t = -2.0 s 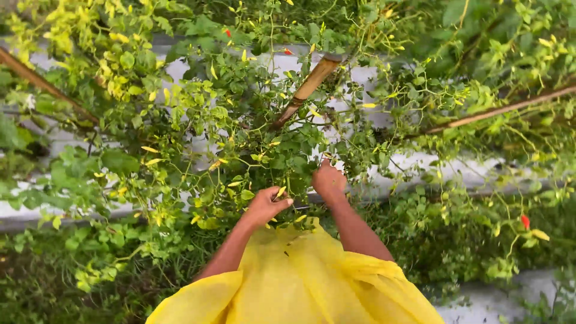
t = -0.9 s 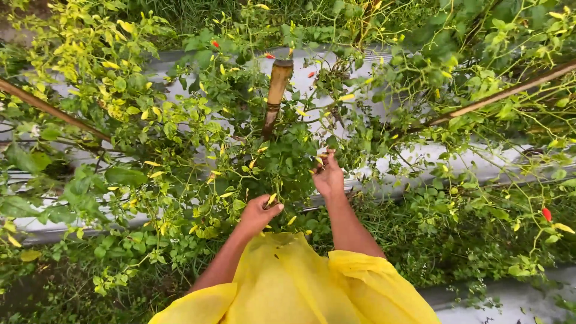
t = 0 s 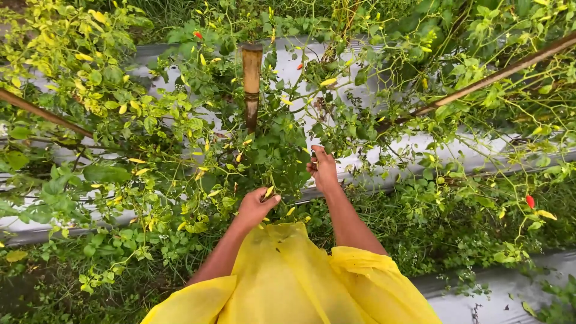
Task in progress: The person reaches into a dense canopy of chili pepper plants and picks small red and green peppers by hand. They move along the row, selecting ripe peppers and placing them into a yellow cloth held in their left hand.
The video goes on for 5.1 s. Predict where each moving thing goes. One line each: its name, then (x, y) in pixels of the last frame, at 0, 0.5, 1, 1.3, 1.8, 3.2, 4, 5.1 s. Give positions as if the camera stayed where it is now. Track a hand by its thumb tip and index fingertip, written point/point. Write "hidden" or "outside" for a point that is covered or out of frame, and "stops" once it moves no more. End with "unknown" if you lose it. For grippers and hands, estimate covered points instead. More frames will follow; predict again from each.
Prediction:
left hand: (275, 196)/(274, 199) (274, 197)/(273, 201) (274, 196)/(273, 200) (276, 197)/(275, 200) (269, 200)/(266, 201) (275, 202)/(269, 197) (278, 201)/(273, 198) (287, 199)/(284, 202)
right hand: (317, 150)/(313, 148) (293, 151)/(296, 152) (300, 163)/(297, 158) (315, 199)/(313, 190) (299, 151)/(302, 151) (257, 148)/(259, 146) (270, 145)/(261, 140) (256, 151)/(253, 152)

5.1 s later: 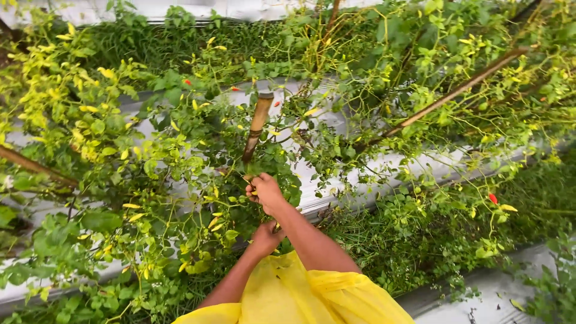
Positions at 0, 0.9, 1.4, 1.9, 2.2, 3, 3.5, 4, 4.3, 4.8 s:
leafy chili plant branch: hidden hidden (189, 169) (209, 165) (222, 174) (191, 193) (184, 202) (181, 205) stops
left hand: (285, 225)/(282, 228) (267, 226)/(267, 214) (193, 191)/(191, 184) (215, 186)/(212, 176) (217, 186)/(222, 185) (197, 209)/(206, 209) (194, 220)/(202, 218) (190, 222)/(199, 219) (189, 223)/(198, 220) (194, 223)/(202, 221)
right hand: (253, 180)/(251, 181) (276, 224)/(278, 221) (223, 161)/(222, 150) (225, 172)/(225, 171) (232, 185)/(236, 195) (248, 171)/(240, 173) (238, 182)/(235, 178) (213, 179)/(223, 172) (225, 180)/(228, 179) (239, 193)/(230, 188)

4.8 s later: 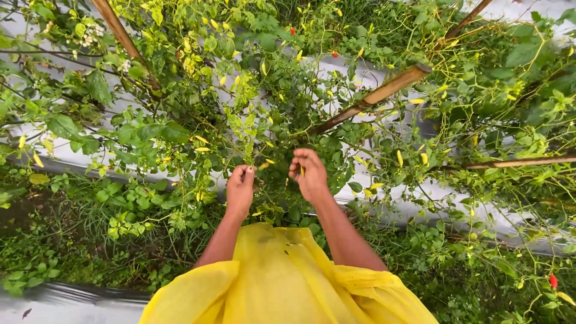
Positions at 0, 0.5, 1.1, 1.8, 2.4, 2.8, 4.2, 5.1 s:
leafy chili plant branch: (247, 151) (235, 158) (231, 160) (228, 162) (224, 167) (229, 167) (231, 163) (231, 153)
left hand: (248, 170)/(255, 171) (244, 177)/(247, 177) (247, 189)/(244, 174) (238, 194)/(237, 181) (238, 203)/(241, 190) (238, 199)/(244, 188) (245, 194)/(249, 186) (247, 186)/(251, 180)
right hand: (299, 161)/(293, 153) (266, 165)/(260, 165) (289, 164)/(281, 162) (300, 182)/(297, 173) (285, 192)/(287, 186) (290, 199)/(290, 192) (277, 207)/(276, 208) (324, 184)/(320, 181)

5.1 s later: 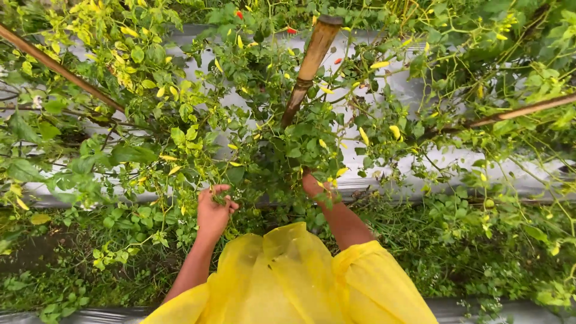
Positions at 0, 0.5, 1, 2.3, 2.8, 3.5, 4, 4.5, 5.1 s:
leafy chili plant branch: (200, 167) (199, 171) (207, 170) (219, 161) (218, 163) (224, 177) (212, 187) (215, 185) (218, 181)
left hand: (225, 199)/(228, 191) (223, 204)/(227, 196) (229, 204)/(233, 198) (246, 198)/(249, 187) (245, 201)/(250, 192) (239, 213)/(244, 198) (231, 225)/(237, 208) (234, 220)/(239, 206) (234, 214)/(238, 205)
right hand: (315, 177)/(311, 175) (305, 183)/(305, 175) (318, 205)/(317, 208) (333, 163)/(327, 164) (317, 190)/(328, 181) (266, 199)/(266, 199) (299, 152)/(290, 155) (299, 169)/(294, 163) (296, 176)/(299, 178)

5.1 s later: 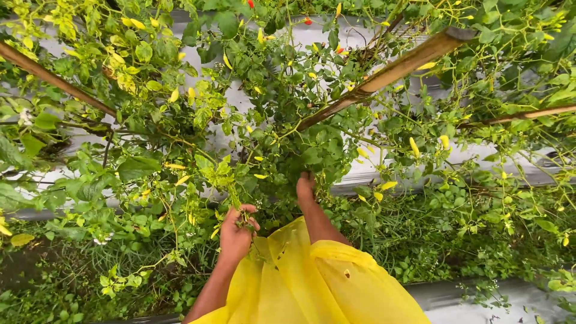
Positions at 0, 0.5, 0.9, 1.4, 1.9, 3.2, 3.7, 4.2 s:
left hand: (249, 221)/(253, 211) (251, 220)/(256, 207) (252, 219)/(255, 209) (249, 222)/(254, 211) (250, 217)/(255, 206) (255, 213)/(259, 199) (251, 218)/(252, 202) (250, 224)/(254, 207)
right hand: (304, 173)/(306, 173) (268, 239)/(275, 242) (308, 189)/(305, 186) (310, 173)/(311, 182) (286, 226)/(296, 224) (326, 212)/(327, 217) (306, 192)/(315, 194) (288, 138)/(292, 133)

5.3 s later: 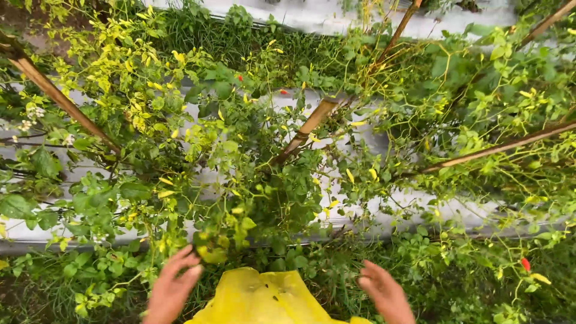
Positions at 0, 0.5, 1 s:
left hand: (199, 267)/(200, 257) (212, 310)/(193, 294) outside
right hand: (363, 281)/(367, 260) (412, 310)/(400, 289) (463, 254)/(456, 252)

